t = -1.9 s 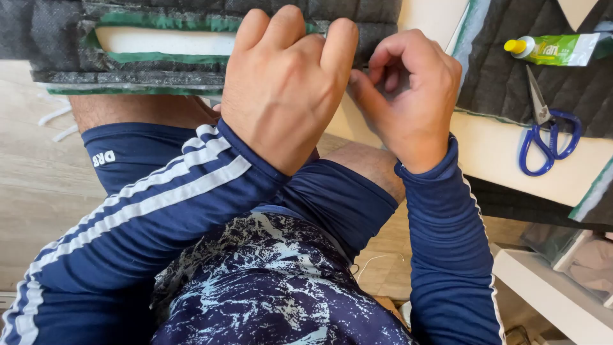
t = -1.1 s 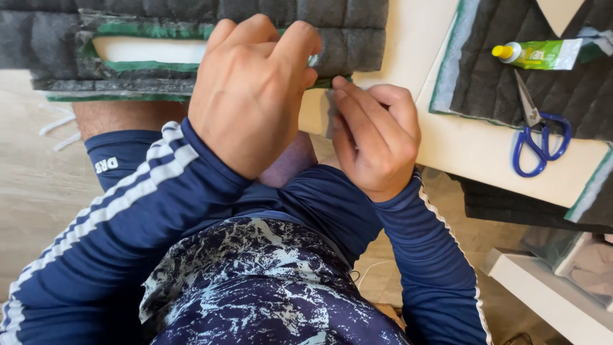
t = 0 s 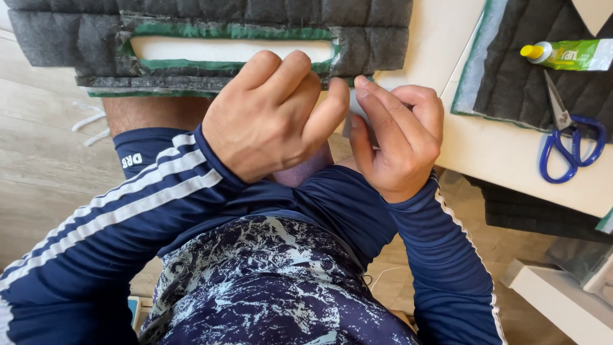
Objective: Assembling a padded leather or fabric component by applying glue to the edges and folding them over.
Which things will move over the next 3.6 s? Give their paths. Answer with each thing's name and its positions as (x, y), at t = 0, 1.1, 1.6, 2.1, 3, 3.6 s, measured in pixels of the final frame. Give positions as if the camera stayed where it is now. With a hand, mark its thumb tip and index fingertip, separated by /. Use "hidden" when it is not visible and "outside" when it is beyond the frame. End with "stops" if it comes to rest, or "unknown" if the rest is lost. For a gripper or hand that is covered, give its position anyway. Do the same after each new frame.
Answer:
dark quilted fabric panel with green-edged slot: (225, 17) (220, 24) (211, 26) (209, 26) (192, 22) (235, 11)
left hand: (327, 94)/(339, 81) (311, 64)/(309, 74) (301, 47)/(315, 34) (303, 41)/(307, 50) (288, 45)/(294, 30) (268, 53)/(257, 72)
right hand: (357, 112)/(359, 91) (359, 105)/(362, 87) (360, 103)/(364, 83) (363, 103)/(365, 76) (304, 129)/(316, 89) (303, 130)/(315, 90)

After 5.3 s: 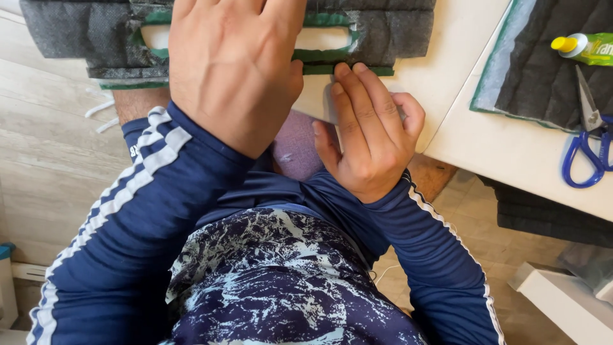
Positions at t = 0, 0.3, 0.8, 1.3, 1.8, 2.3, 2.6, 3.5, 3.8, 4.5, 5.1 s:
dark quilted fabric panel with green-edged slot: (316, 10) (317, 4) (237, 2) (231, 3) (295, 3) (275, 8) (271, 8) outside outside (222, 1) (242, 4)
left hand: (283, 51)/(294, 6) (285, 63)/(286, 20) (237, 36)/(240, 36) (278, 63)/(287, 34) (249, 47)/(271, 3) (263, 51)/(248, 9) (266, 55)/(244, 15) (235, 61)/(244, 47) (224, 59)/(237, 53) (242, 82)/(251, 63) (214, 44)/(219, 55)
right hand: (319, 124)/(334, 88) (337, 131)/(352, 92) (286, 121)/(299, 85) (287, 119)/(302, 82) (294, 119)/(305, 90) (294, 117)/(304, 90) (297, 123)/(310, 89) (267, 118)/(279, 92) (268, 118)/(279, 91) (265, 124)/(279, 86) (270, 117)/(278, 90)

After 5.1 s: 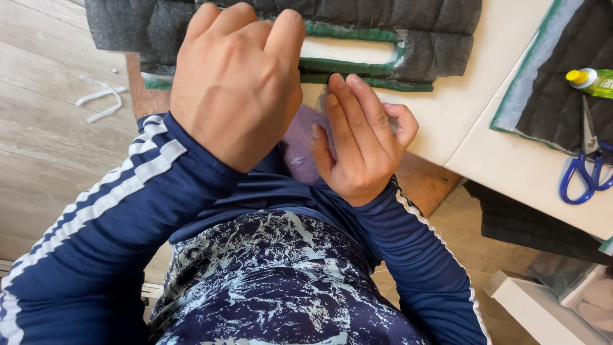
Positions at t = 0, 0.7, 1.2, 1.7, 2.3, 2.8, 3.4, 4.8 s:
dark quilted fabric panel with green-edged slot: (308, 14) (307, 14) (292, 5) outside (283, 1) (290, 0) outside outside
left hand: (272, 50)/(279, 61) (283, 63)/(266, 32) (272, 57)/(251, 25) (245, 71)/(251, 65) (239, 59)/(238, 73) (255, 68)/(249, 51) (275, 42)/(279, 42) (274, 70)/(269, 66)
right hand: (321, 123)/(327, 98) (324, 126)/(329, 97) (284, 123)/(296, 91) (285, 121)/(294, 92) (287, 120)/(295, 94) (297, 119)/(300, 90) (297, 127)/(316, 91) (287, 108)/(294, 80)

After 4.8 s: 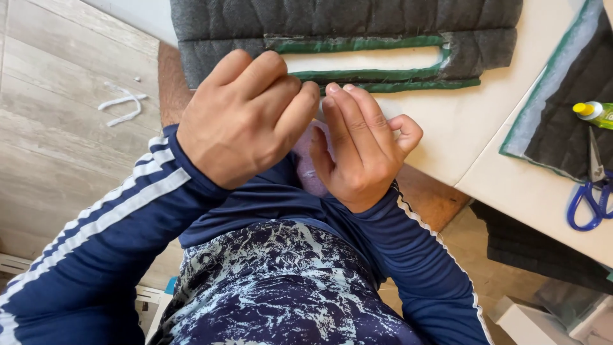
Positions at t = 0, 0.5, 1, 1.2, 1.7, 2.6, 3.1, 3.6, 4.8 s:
dark quilted fabric panel with green-edged slot: (350, 24) (343, 25) (343, 28) (343, 26) (333, 18) (338, 21) (327, 21) (331, 23) (346, 1)
left hand: (309, 92)/(303, 88) (289, 87)/(283, 79) (291, 86)/(280, 70) (284, 83)/(280, 67) (284, 69)/(282, 72) (286, 95)/(293, 76) (281, 78)/(283, 90) (285, 95)/(267, 74) (293, 102)/(297, 84)
right hand: (316, 126)/(322, 100) (320, 125)/(324, 99) (320, 124)/(324, 99) (320, 126)/(324, 99) (294, 139)/(305, 109) (304, 128)/(309, 104) (327, 125)/(323, 99) (322, 129)/(326, 104) (316, 122)/(323, 98)

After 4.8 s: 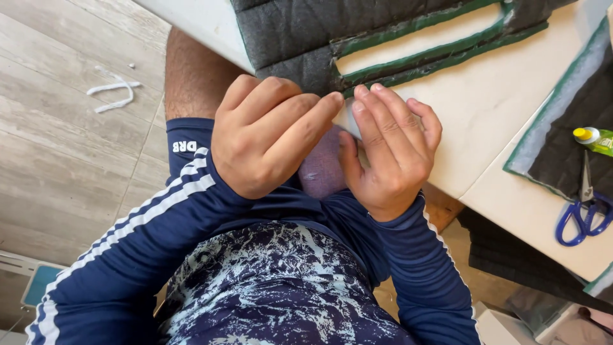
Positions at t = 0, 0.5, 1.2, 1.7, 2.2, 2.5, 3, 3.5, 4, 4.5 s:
dark quilted fabric panel with green-edged slot: (393, 17) (392, 18) (394, 19) (392, 17) (392, 16) (392, 17) (389, 18) (392, 20) (389, 14) outside
left hand: (329, 111)/(336, 93) (312, 100)/(315, 92) (294, 104)/(285, 88) (315, 141)/(325, 131) (312, 118)/(308, 119) (280, 129)/(274, 128) (311, 130)/(316, 123) (302, 114)/(297, 130) (256, 142)/(260, 141) (274, 173)/(275, 167)
right hand: (344, 131)/(351, 107) (346, 129)/(351, 103) (347, 131)/(350, 107) (347, 132)/(352, 107) (349, 128)/(353, 106) (348, 129)/(352, 107) (346, 130)/(351, 106) (349, 128)/(352, 105) (349, 133)/(353, 109) (361, 156)/(377, 129)

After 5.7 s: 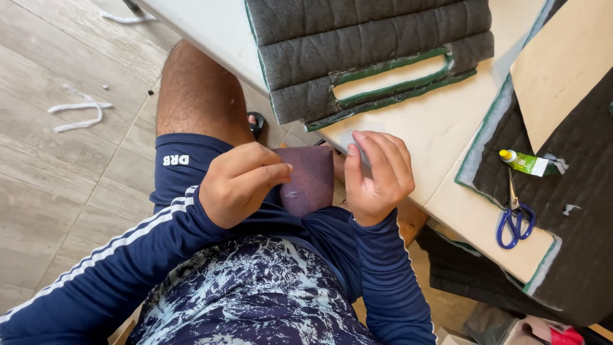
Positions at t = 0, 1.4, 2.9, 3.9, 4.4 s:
dark quilted fabric panel with green-edged slot: (374, 43) (372, 45) (370, 56) hidden hidden
left hand: (290, 170)/(292, 171) (338, 127)/(355, 98) (335, 115)/(350, 93) (360, 125)/(360, 112) (403, 144)/(406, 131)
right hand: (353, 142)/(355, 136) (353, 117)/(352, 125) (352, 121)/(359, 126) (430, 195)/(450, 167) (466, 261)/(496, 203)

